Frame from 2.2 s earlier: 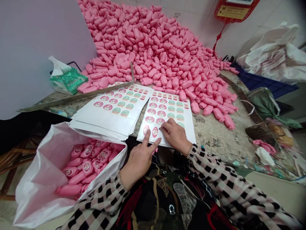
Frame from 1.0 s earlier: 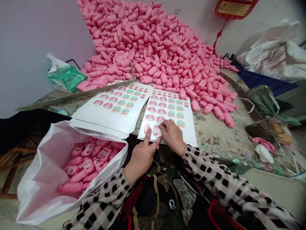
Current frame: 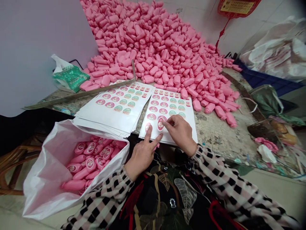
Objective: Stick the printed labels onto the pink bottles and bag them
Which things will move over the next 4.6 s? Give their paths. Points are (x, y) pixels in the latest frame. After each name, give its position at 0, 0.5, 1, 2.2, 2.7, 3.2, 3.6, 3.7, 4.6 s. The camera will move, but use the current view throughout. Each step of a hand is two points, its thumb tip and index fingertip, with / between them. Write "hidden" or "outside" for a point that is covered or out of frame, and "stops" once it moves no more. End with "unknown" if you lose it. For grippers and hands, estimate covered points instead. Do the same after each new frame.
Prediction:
pink plastic bottle: (158, 146) (147, 146) (157, 139) (158, 140) (143, 144) hidden hidden hidden hidden
oval pink label: (161, 125) (165, 123) (159, 138) (158, 138) (142, 145) hidden hidden hidden hidden
pink plastic bottle: hidden hidden hidden hidden hidden (197, 103) (163, 129) (158, 132) (151, 146)
left hand: (155, 147)/(162, 134) (147, 133)/(153, 131) (152, 123)/(165, 127) (169, 145)/(168, 139) (148, 137)/(148, 133) unknown
right hand: (164, 123)/(167, 126) (168, 123)/(170, 126) (164, 136)/(167, 138) (173, 133)/(174, 134) (181, 120)/(182, 121) (195, 105)/(200, 102) (167, 132)/(167, 126) (164, 135)/(164, 128) (154, 123)/(155, 124)

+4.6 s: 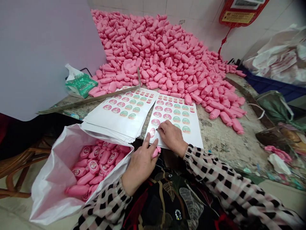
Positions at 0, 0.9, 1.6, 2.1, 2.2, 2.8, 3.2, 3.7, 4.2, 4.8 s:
pink plastic bottle: (156, 152) (156, 152) (157, 152) (157, 152) (157, 152) (157, 152) (157, 152) (153, 157) (158, 144) (159, 143)
oval pink label: (153, 132) (153, 132) (153, 132) (153, 132) (153, 132) (152, 132) (152, 133) (164, 127) (160, 144) (160, 145)
left hand: (157, 153)/(158, 140) (156, 152)/(160, 139) (156, 152)/(160, 139) (156, 152)/(160, 139) (156, 152)/(160, 139) (156, 152)/(160, 138) (157, 152)/(160, 139) (158, 155)/(156, 140) (153, 128)/(166, 134) (155, 128)/(166, 134)
right hand: (159, 128)/(160, 130) (160, 129)/(160, 131) (158, 134)/(158, 136) (158, 129)/(159, 131) (159, 130)/(159, 132) (155, 130)/(158, 132) (155, 128)/(158, 131) (167, 127)/(170, 129) (165, 143)/(169, 145) (165, 144)/(169, 145)

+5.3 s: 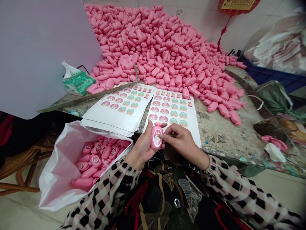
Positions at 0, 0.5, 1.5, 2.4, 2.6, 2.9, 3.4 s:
pink plastic bottle: (156, 136) (159, 138) (162, 139) (164, 142) (165, 142) (165, 143) (168, 143)
oval pink label: (157, 138) (160, 138) (164, 139) (165, 143) (166, 145) (167, 144) (170, 145)
left hand: (150, 120)/(166, 125) (169, 149)/(168, 132) (170, 143)/(168, 136) (158, 128)/(170, 134) (162, 131)/(171, 140) (176, 154)/(171, 137) (177, 148)/(175, 138)
right hand: (161, 136)/(164, 137) (165, 139)/(167, 139) (172, 135)/(171, 137) (173, 136)/(171, 139) (171, 138)/(172, 140) (171, 139)/(173, 143) (176, 139)/(176, 142)

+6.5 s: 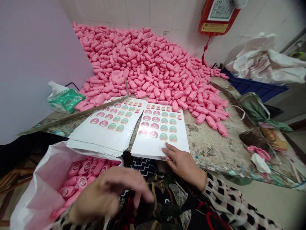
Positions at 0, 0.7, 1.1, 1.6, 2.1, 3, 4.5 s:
partly used label sheet: (161, 128) (160, 128) (161, 127) (160, 127) (160, 127) (156, 127) (115, 121)
left hand: (129, 183)/(133, 172) (137, 146)/(136, 146) (142, 147)/(140, 138) (141, 145)/(139, 134) (154, 150)/(147, 146) (158, 145)/(157, 143) (100, 145)/(101, 137)
right hand: (168, 158)/(162, 150) (166, 157)/(158, 149) (166, 157)/(159, 150) (166, 157)/(159, 150) (165, 159)/(159, 149) (172, 122)/(169, 120) (177, 128)/(174, 120)

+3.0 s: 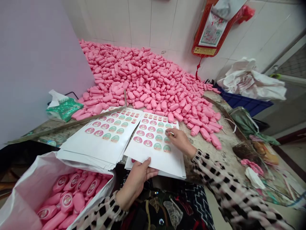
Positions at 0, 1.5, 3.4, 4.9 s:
partly used label sheet: (152, 139) (112, 132) (107, 129) (107, 129)
left hand: (153, 158)/(152, 156) (93, 157)/(95, 148) (84, 144)/(59, 137) (136, 124)/(132, 118)
right hand: (167, 134)/(165, 132) (173, 140)/(170, 132) (174, 159)/(169, 149) (173, 161)/(168, 152)

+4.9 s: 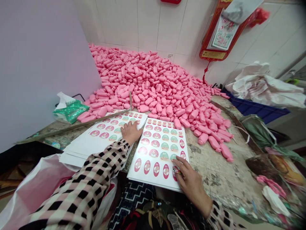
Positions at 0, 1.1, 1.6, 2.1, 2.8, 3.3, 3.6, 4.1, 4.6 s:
bunch of pink bottles: hidden (160, 107) (169, 107) (188, 127) (206, 138) (209, 143) (210, 146) (214, 152) (215, 153)
left hand: (141, 128)/(136, 122) (156, 143)/(155, 133) (156, 144)/(155, 132) (156, 143)/(155, 133) (155, 143)/(154, 132) (155, 143)/(154, 132) (155, 143)/(154, 132) (157, 142)/(154, 132) (156, 142)/(154, 135)
right hand: (179, 172)/(173, 162) (151, 116)/(148, 114) (161, 114)/(161, 113) (179, 121)/(178, 119) (217, 118)/(213, 115) unknown

